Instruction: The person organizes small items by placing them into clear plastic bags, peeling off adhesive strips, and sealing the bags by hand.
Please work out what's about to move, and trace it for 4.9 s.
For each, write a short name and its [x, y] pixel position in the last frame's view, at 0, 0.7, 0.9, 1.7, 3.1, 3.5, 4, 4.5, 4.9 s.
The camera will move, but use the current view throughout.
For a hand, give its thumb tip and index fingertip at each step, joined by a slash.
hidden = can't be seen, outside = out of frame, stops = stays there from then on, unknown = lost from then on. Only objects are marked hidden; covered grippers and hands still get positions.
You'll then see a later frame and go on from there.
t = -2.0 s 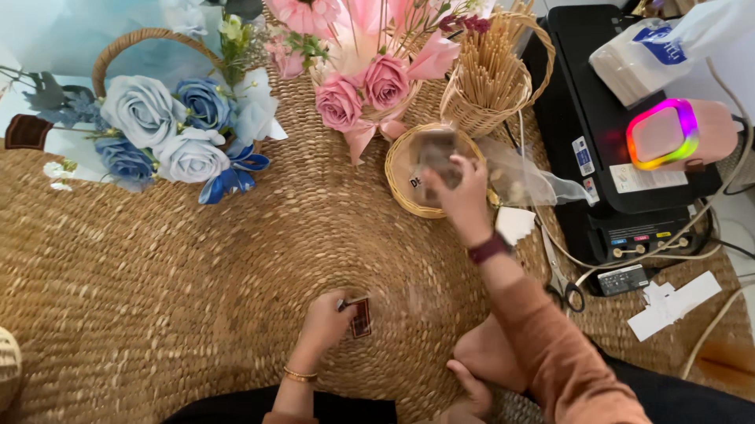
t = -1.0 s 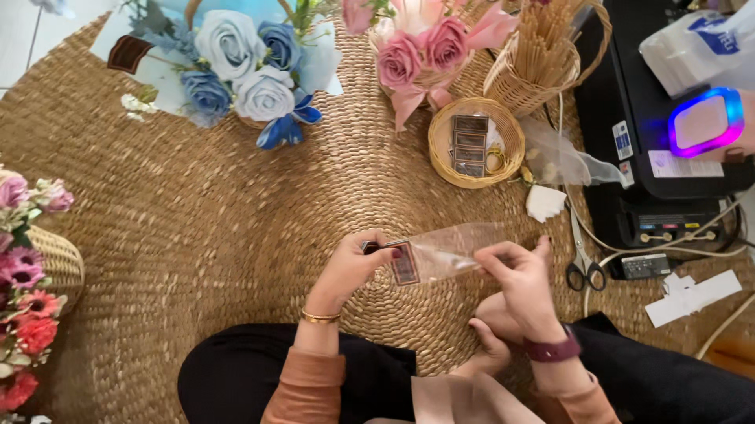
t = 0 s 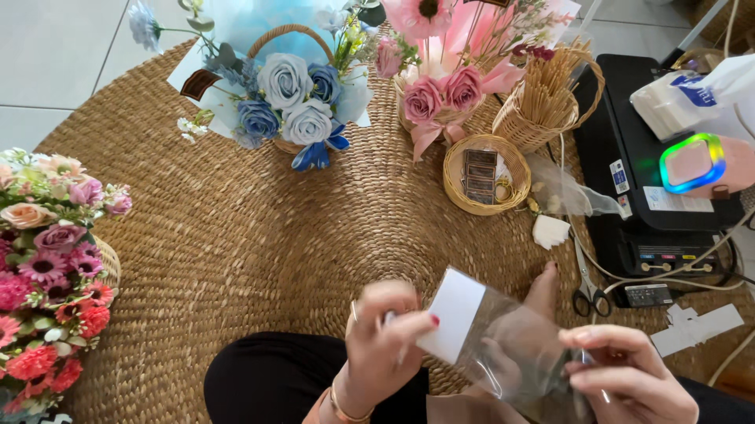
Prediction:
clear plastic bag with a dark label at its bottom: [505, 347] [473, 300] [470, 295] [454, 306] [462, 318] [456, 328] [473, 354] [466, 347] [513, 335]
stack of dark, orange-bordered labels: [388, 320] [394, 292] [390, 289] [390, 283] [425, 317] [431, 328] [455, 354] [441, 340] [409, 351]
left hand: [403, 330]/[433, 325] [412, 283]/[412, 298] [405, 281]/[406, 291] [412, 279]/[409, 292] [482, 370]/[453, 271] [489, 393]/[458, 279] [504, 403]/[480, 298] outside/[473, 296] [454, 345]/[455, 352]
right hand: [582, 383]/[572, 388] [530, 317]/[530, 307] [529, 311]/[539, 312] [496, 323]/[468, 313] [482, 317]/[461, 325] [493, 295]/[471, 294] [553, 266]/[459, 294] [464, 322]/[457, 327] [582, 351]/[570, 365]

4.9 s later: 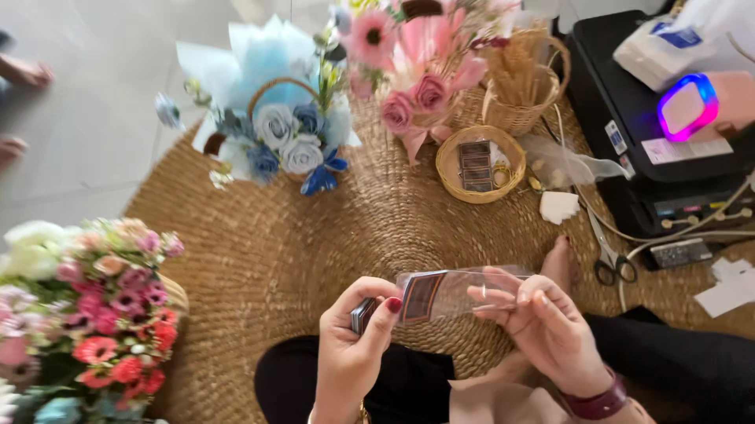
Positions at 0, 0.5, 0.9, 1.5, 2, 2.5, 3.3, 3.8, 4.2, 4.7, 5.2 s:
clear plastic bag with a dark label at its bottom: [460, 294] [585, 305] [649, 336] [685, 349] [719, 330] [620, 326] [470, 369] outside [511, 379] [504, 389] [501, 400]
stack of dark, orange-bordered labels: [363, 314] [481, 305] [582, 327] [589, 306] [564, 333] outside outside outside [583, 375] [564, 341] [549, 366]
left hand: [399, 306]/[403, 312] [491, 301]/[502, 310] [562, 333]/[568, 344] [567, 334]/[574, 356] [562, 314]/[553, 325] [532, 383]/[532, 389] [423, 406]/[404, 372] outside/[550, 416] [498, 383]/[495, 390] [511, 387]/[498, 397] [512, 392]/[501, 402]
right hand: [535, 303]/[524, 316] [598, 339]/[598, 337] [638, 355]/[611, 354] [659, 376]/[635, 368] [729, 362]/[692, 352] [516, 403]/[498, 402] outside outside [593, 384]/[575, 379] [565, 354]/[555, 343] [549, 375]/[542, 369]

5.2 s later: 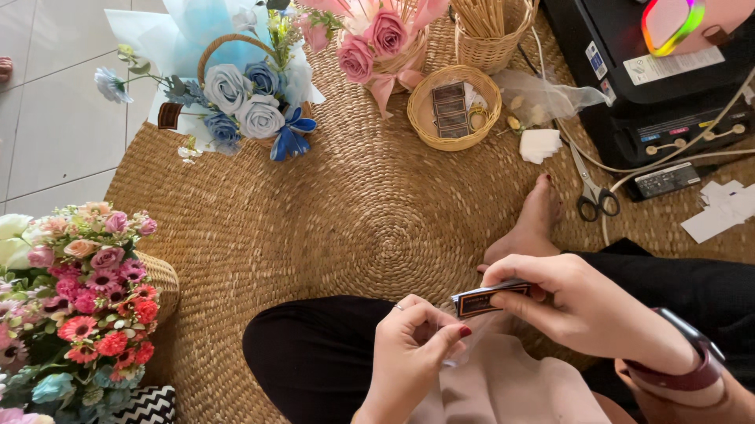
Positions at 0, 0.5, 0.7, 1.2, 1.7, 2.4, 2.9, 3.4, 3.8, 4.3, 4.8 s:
clear plastic bag with a dark label at its bottom: [454, 339] [453, 340] [448, 342] [448, 346] [445, 340] [389, 261] [382, 248] [366, 234] stops
stack of dark, orange-bordered labels: [491, 300] [487, 296] [483, 298] [481, 295] [483, 299] [449, 245] stops
clear plastic bag filled with a row of dark labels: [451, 111] [451, 111] [451, 111] [451, 111] [451, 111] [451, 111] [450, 111] [455, 113] [429, 137] [363, 262] [411, 282]
left hand: [468, 331]/[457, 341] [464, 334]/[450, 343] [464, 337]/[456, 340] [459, 336]/[453, 342] [455, 334]/[436, 349] [387, 250]/[387, 255] [370, 224]/[371, 229] [363, 214]/[346, 208] [406, 212]/[377, 184] [343, 264]/[394, 202] [366, 243]/[430, 275]
right hand: [496, 310]/[490, 305] [491, 302]/[483, 300] [485, 302]/[476, 300] [477, 299]/[475, 302] [479, 302]/[475, 305] [444, 248]/[446, 241] [451, 130]/[467, 106] [459, 120]/[471, 116] [449, 150]/[451, 153] [423, 276]/[417, 266] [404, 247]/[387, 204]

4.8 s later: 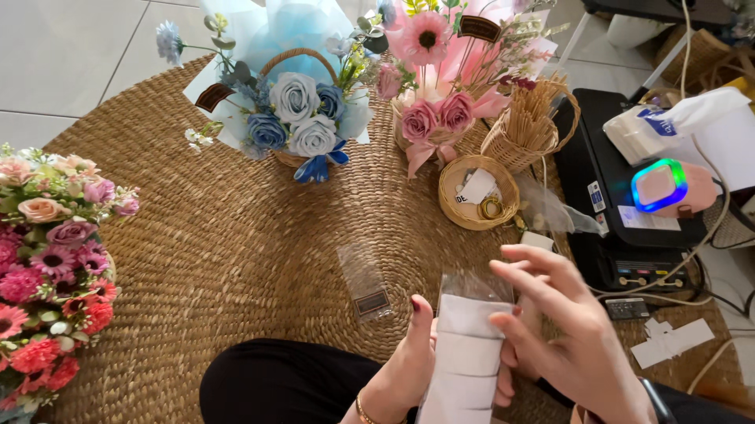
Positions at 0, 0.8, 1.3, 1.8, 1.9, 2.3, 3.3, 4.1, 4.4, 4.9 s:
clear plastic bag with a dark label at its bottom: [365, 283] [365, 283] [367, 281] [369, 280] [383, 284] [436, 304] [424, 324] [422, 303] [414, 302] [411, 299]
stack of dark, orange-bordered labels: [448, 317] [448, 317] [448, 317] [448, 317] [448, 316] [445, 313] [445, 313] [441, 329] [440, 333] [435, 337]
clear plastic bag filled with a row of dark labels: [465, 353] [509, 323] [481, 191] stops
left hand: [417, 299]/[477, 350] [479, 345]/[458, 289] [375, 292]/[338, 274] [368, 286]/[353, 271] [383, 283]/[383, 276] [439, 313]/[434, 308] [433, 326]/[432, 322] [439, 315]/[451, 288] [435, 305]/[442, 282] [432, 307]/[437, 280]
right hand: [504, 322]/[498, 275] [543, 323]/[528, 323] [480, 228]/[476, 221] [450, 328]/[449, 313] [449, 330]/[451, 311] [472, 307]/[476, 270] [446, 312]/[451, 307] [443, 328]/[443, 311] [443, 345]/[444, 330] [445, 353]/[446, 342]

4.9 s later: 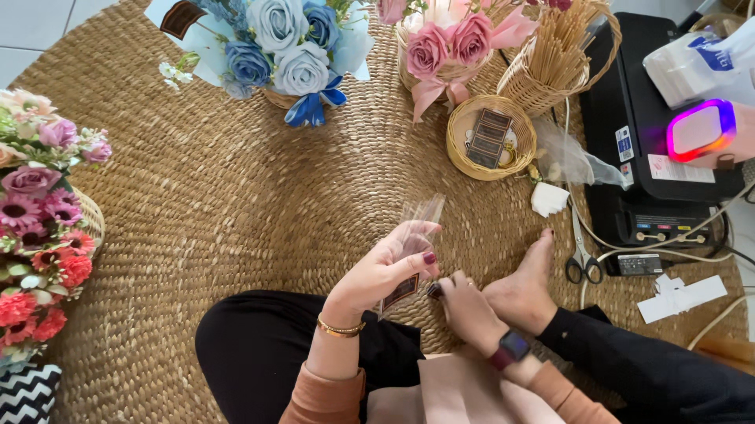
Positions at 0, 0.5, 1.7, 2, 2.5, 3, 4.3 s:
clear plastic bag with a dark label at its bottom: [410, 256] [415, 263] [416, 266] [415, 272] [415, 259] [418, 253] [420, 278]
stack of dark, orange-bordered labels: [436, 290] [500, 175] [462, 186] [462, 186] [457, 185] [445, 188] [462, 237]
left hand: [432, 264]/[439, 235] [439, 293]/[452, 250] [432, 249]/[427, 255] [428, 243]/[434, 242] [429, 251]/[430, 248] [428, 249]/[428, 247] [432, 241]/[445, 267]
right hand: [445, 305]/[447, 295] [499, 196]/[490, 171] [466, 195]/[451, 173] [466, 195]/[450, 174] [463, 196]/[449, 176] [453, 203]/[438, 182] [461, 231]/[439, 225]

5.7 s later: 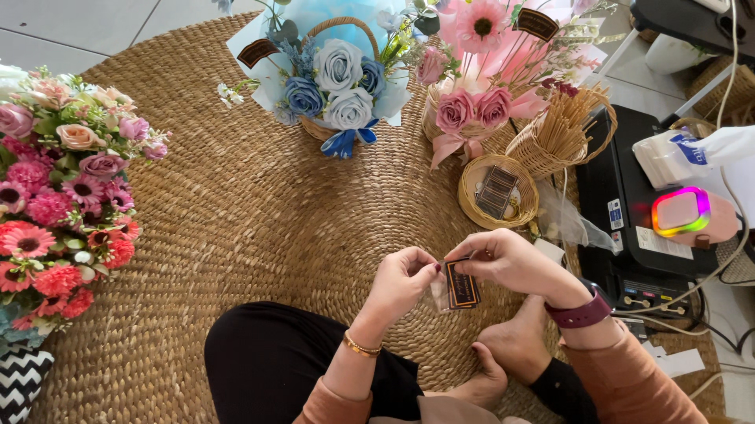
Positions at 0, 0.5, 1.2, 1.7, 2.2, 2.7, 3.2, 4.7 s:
clear plastic bag with a dark label at its bottom: [438, 290] [438, 290] [439, 291] [443, 290] [437, 287] [429, 291] [406, 294] [410, 291]
stack of dark, orange-bordered labels: [461, 284] [458, 284] [457, 285] [462, 285] [461, 282] [458, 273] [443, 265] [435, 302]
left hand: [439, 274]/[444, 273] [440, 275]/[446, 273] [437, 274]/[442, 272] [440, 271]/[446, 270] [435, 270]/[440, 269] [433, 271]/[438, 266] [409, 266]/[413, 261] [408, 267]/[416, 264]
right hand: [458, 275]/[449, 269] [454, 274]/[444, 264] [451, 277]/[443, 262] [448, 278]/[439, 264] [446, 276]/[439, 262] [446, 269]/[449, 251] [438, 281]/[439, 255] [446, 310]/[437, 297]

